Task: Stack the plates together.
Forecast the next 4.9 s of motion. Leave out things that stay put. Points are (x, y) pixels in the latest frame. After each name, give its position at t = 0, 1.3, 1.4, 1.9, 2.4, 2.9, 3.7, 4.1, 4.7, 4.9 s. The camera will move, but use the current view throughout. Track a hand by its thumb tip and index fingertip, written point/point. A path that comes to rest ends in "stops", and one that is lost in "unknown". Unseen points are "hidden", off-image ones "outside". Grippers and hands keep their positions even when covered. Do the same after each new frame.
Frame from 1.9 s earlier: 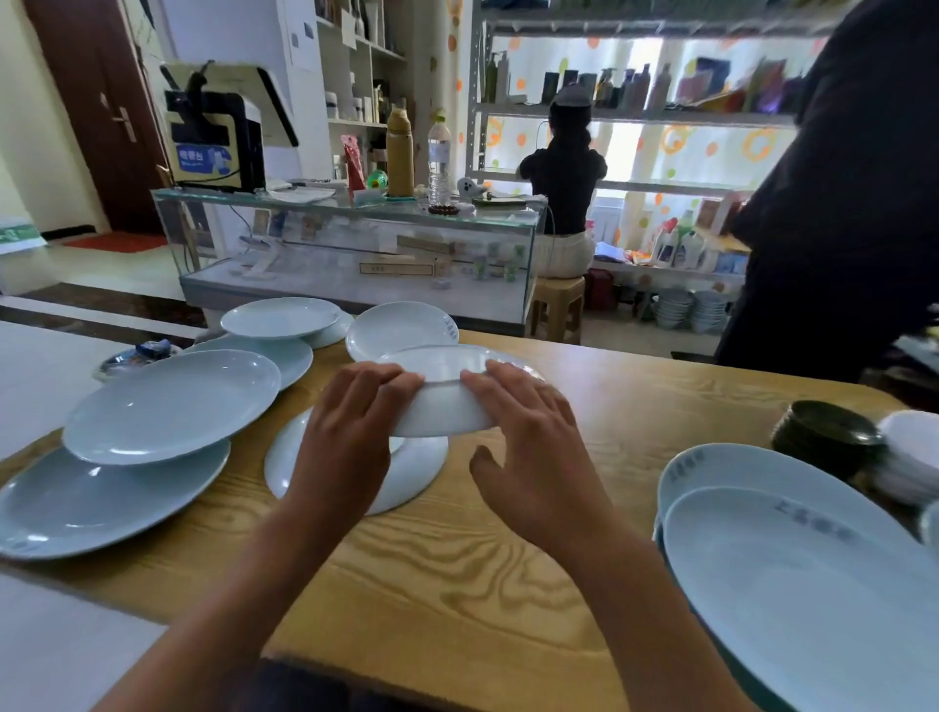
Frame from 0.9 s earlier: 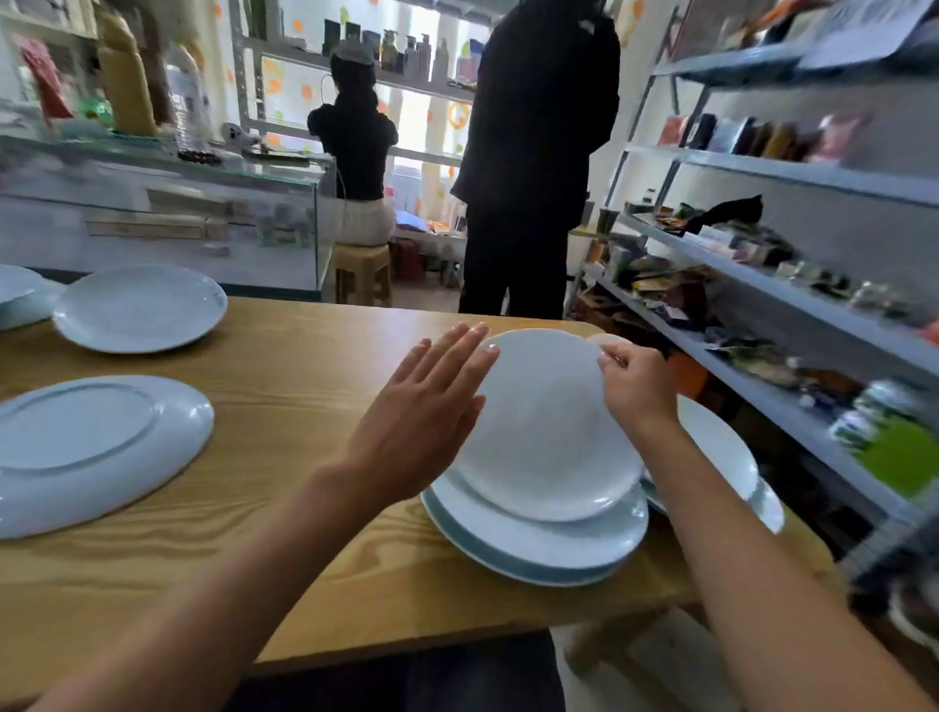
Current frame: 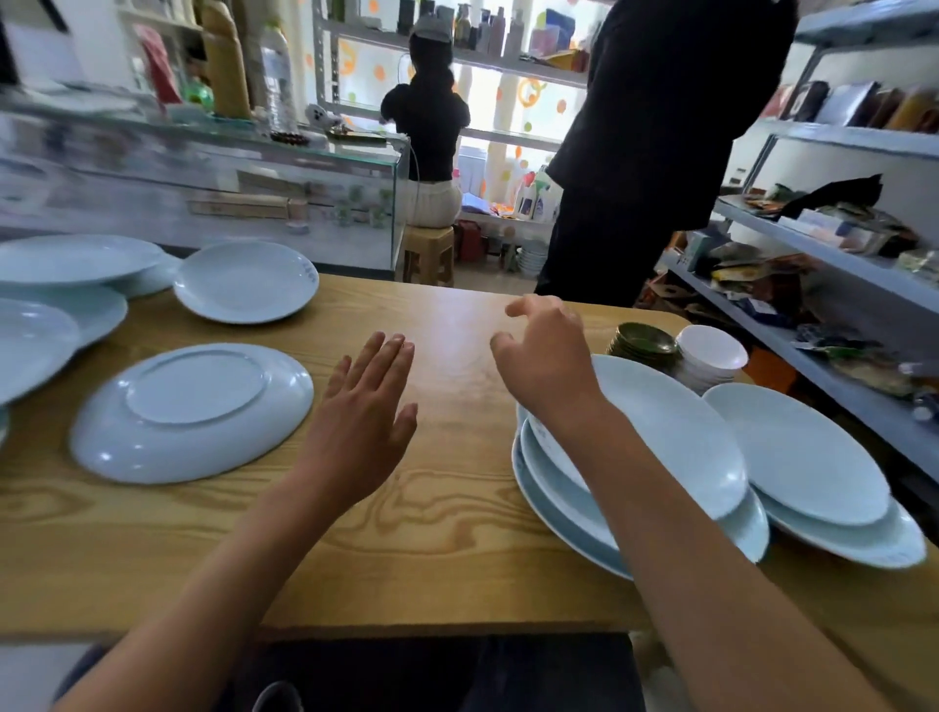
large pale blue plate with lettering: (194, 410) (294, 535) (298, 552) (282, 433) (342, 393) (565, 415) (620, 456) stops
left hand: (415, 400)/(409, 341) (285, 655)/(296, 549) (267, 670)/(298, 566) (190, 456)/(210, 457) (229, 395)/(229, 403) (490, 392)/(498, 387) (481, 446)/(481, 386) (411, 410)/(414, 352) (293, 339)/(268, 299) (296, 323)/(256, 280)
right hand: (504, 330)/(510, 305) (398, 462)/(393, 434) (415, 462)/(397, 452) (433, 413)/(422, 380) (480, 317)/(472, 281) (640, 339)/(618, 319) (695, 425)/(682, 397) (502, 396)/(482, 363) (330, 365)/(330, 355) (327, 357)/(328, 344)

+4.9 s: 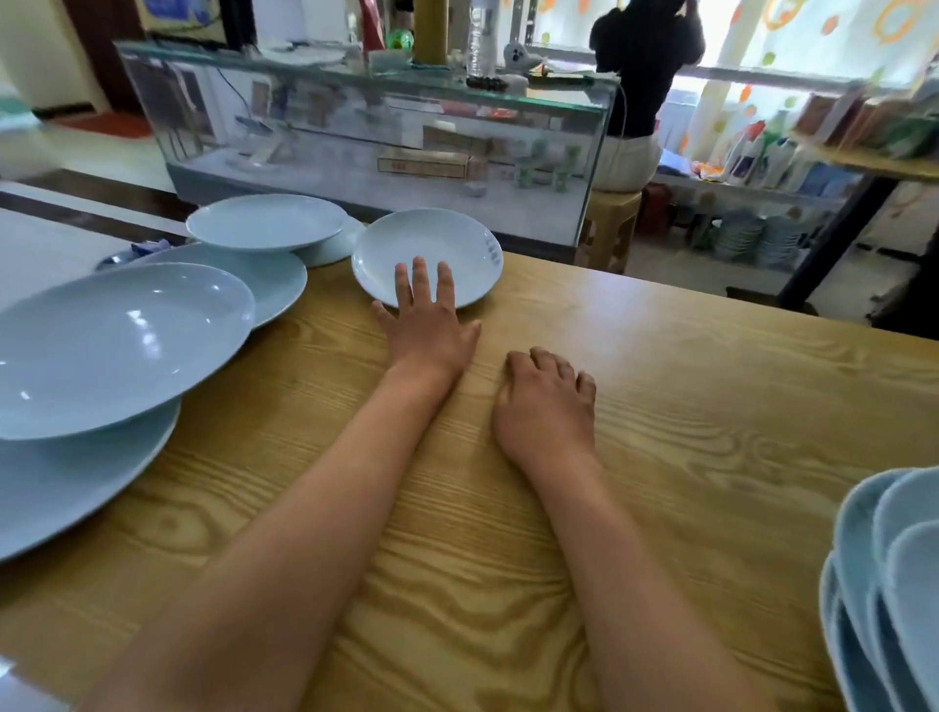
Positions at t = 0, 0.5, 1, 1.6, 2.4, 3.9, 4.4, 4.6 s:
small pale blue plate with lettering: (427, 257) (436, 272) (439, 323) (608, 306) hidden hidden hidden hidden
left hand: (477, 320)/(440, 261) (466, 324)/(450, 321) (435, 378)/(443, 373) (514, 356)/(494, 273) outside (812, 540)/(930, 449) (439, 415)/(442, 377) (451, 368)/(448, 344)
right hand: (512, 378)/(512, 355) (513, 377)/(512, 357) (529, 380)/(538, 332) (566, 363)/(592, 341) unknown

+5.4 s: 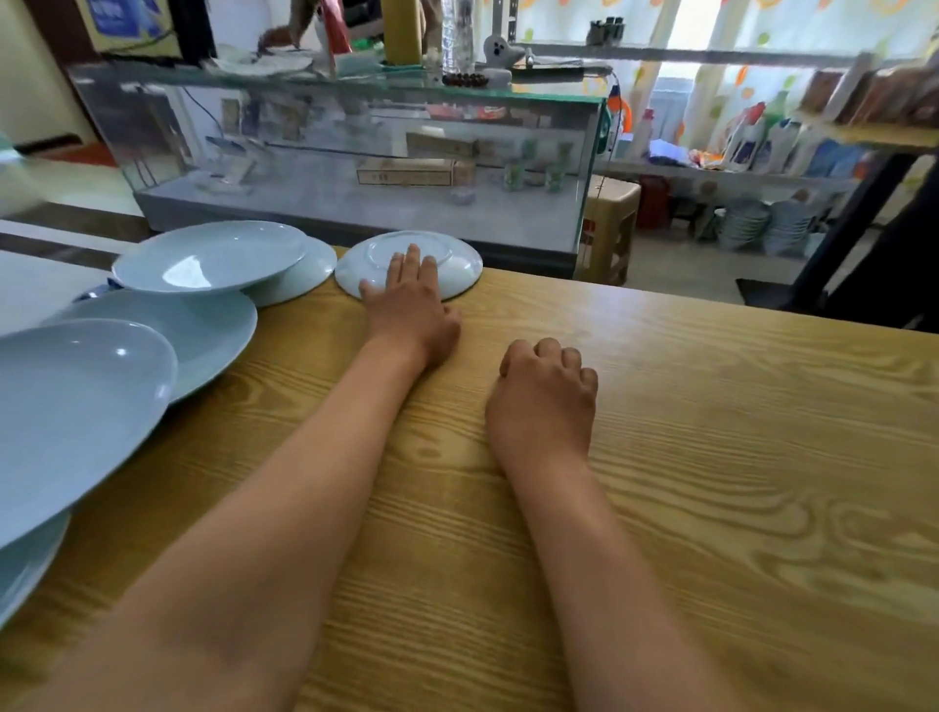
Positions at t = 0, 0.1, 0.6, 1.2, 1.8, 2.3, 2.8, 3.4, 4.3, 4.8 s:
small pale blue plate with lettering: (409, 264) (409, 266) (415, 340) (383, 692) hidden hidden hidden hidden hidden hidden
left hand: (447, 303)/(427, 252) (448, 302)/(423, 253) (457, 391)/(424, 344) outside/(385, 698) unknown
right hand: (518, 372)/(513, 363) (522, 371)/(517, 364) (543, 394)/(533, 372) outside/(488, 603) unknown

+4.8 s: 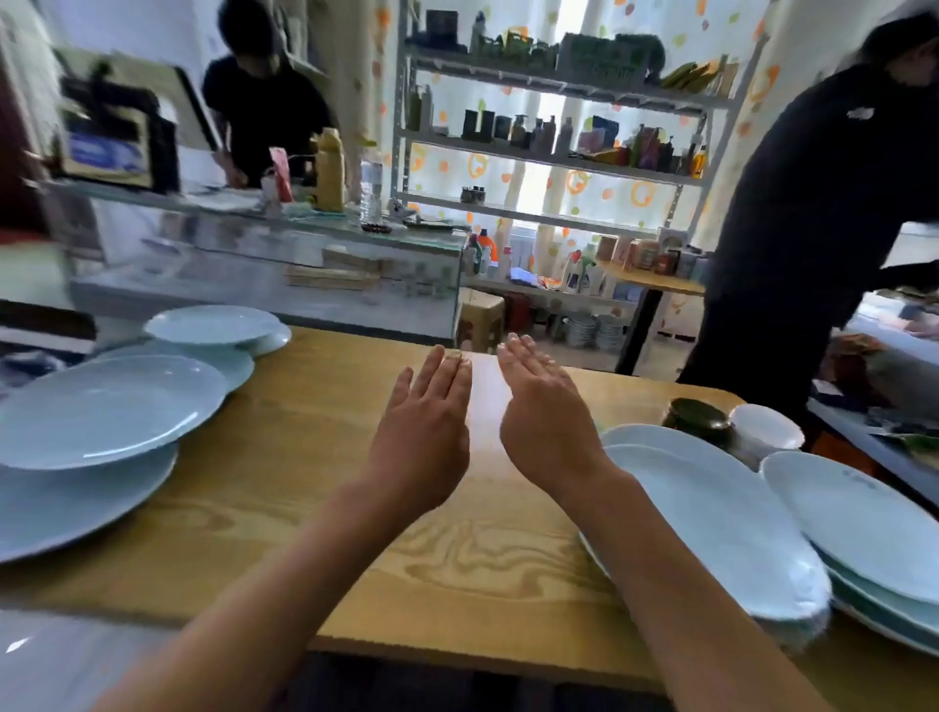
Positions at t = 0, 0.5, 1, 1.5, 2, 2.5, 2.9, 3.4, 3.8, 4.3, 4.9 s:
large pale blue plate: (106, 410) (106, 410) (102, 412) (169, 360) (397, 324) (642, 386) (712, 449) (703, 478) (694, 479) (670, 475) (670, 475)
left hand: (458, 407)/(465, 346) (137, 444)/(115, 390) (103, 463)/(98, 465) (143, 420)/(137, 394) (386, 380)/(380, 364) (627, 464)/(643, 423) (660, 472)/(678, 433) (650, 468)/(680, 427) (631, 467)/(660, 425) (411, 456)/(433, 403) (50, 551)/(12, 509)
right hand: (521, 392)/(501, 331) (285, 471)/(263, 417) (295, 478)/(292, 436) (283, 448)/(283, 391) (432, 396)/(426, 350) (672, 459)/(668, 434) (743, 522)/(735, 498) (724, 539)/(711, 515) (744, 539)/(697, 500) (488, 472)/(452, 413) (242, 523)/(209, 469)

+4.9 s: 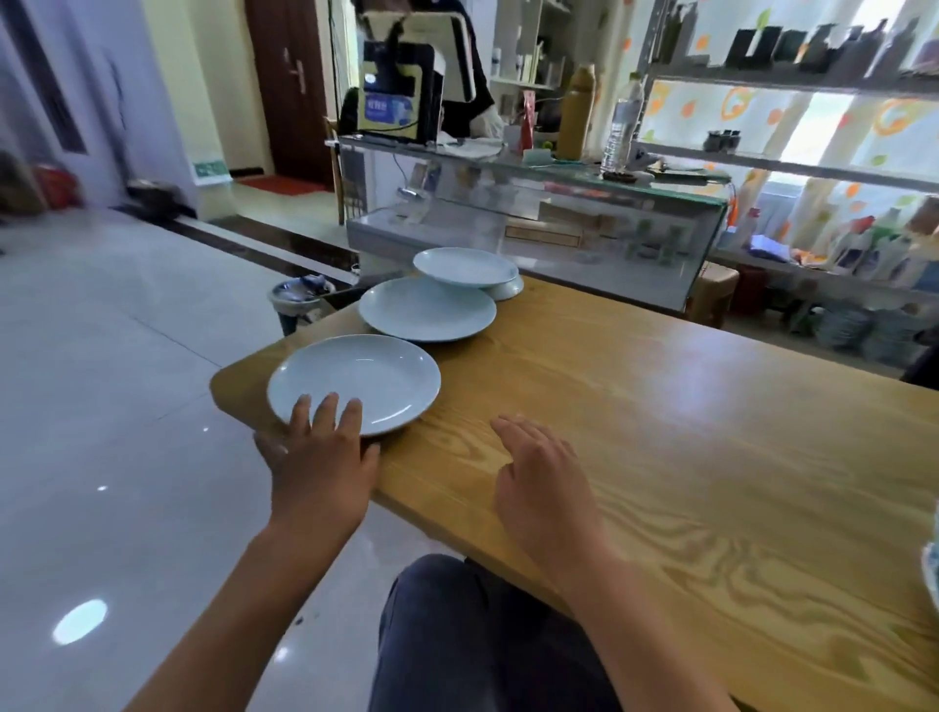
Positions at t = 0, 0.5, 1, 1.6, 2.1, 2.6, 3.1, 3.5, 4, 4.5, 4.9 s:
medium pale blue plate: (354, 383) (354, 408) (569, 342) outside hidden hidden hidden hidden hidden hidden hidden
left hand: (376, 436)/(354, 395) (379, 467)/(367, 433) (567, 427)/(556, 404) outside outside outside outside (877, 490)/(881, 424) (492, 398)/(483, 355) (466, 340)/(451, 311) (477, 291)/(480, 262)
right hand: (518, 463)/(493, 402) (495, 463)/(493, 405) (626, 428)/(624, 371) outside outside outside unknown

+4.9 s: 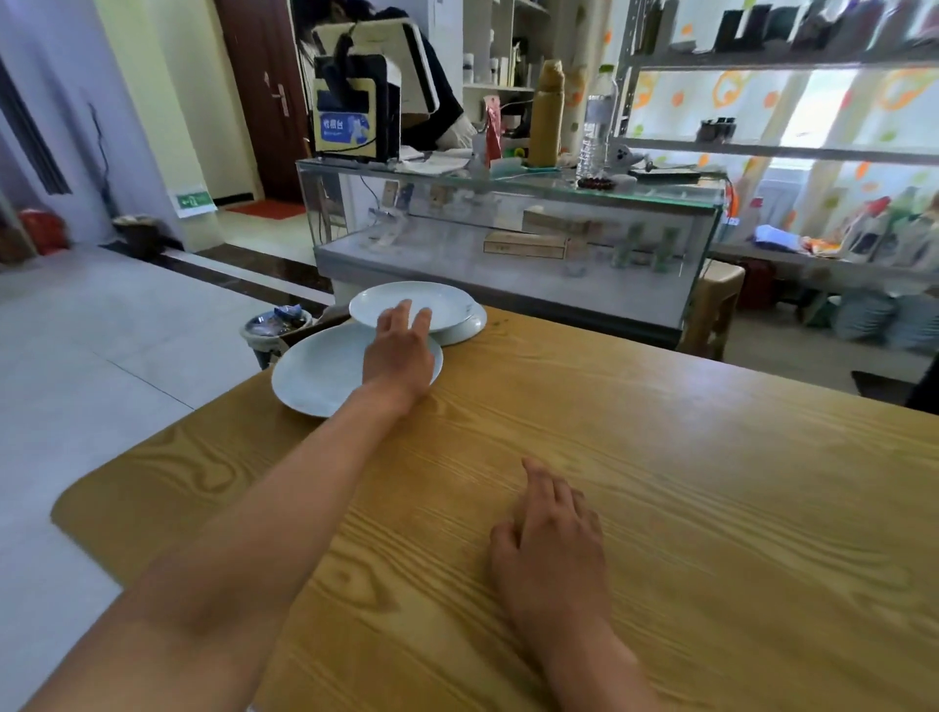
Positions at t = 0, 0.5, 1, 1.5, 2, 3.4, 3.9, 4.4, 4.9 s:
small pale blue plate with lettering: (411, 305) (415, 312) (489, 303) outside hidden hidden hidden hidden hidden
left hand: (419, 345)/(422, 308) (407, 335)/(404, 333) (477, 359)/(471, 347) (836, 582)/(828, 547) unknown
right hand: (511, 511)/(530, 443) (513, 505)/(532, 442) (530, 469)/(599, 390) outside unknown

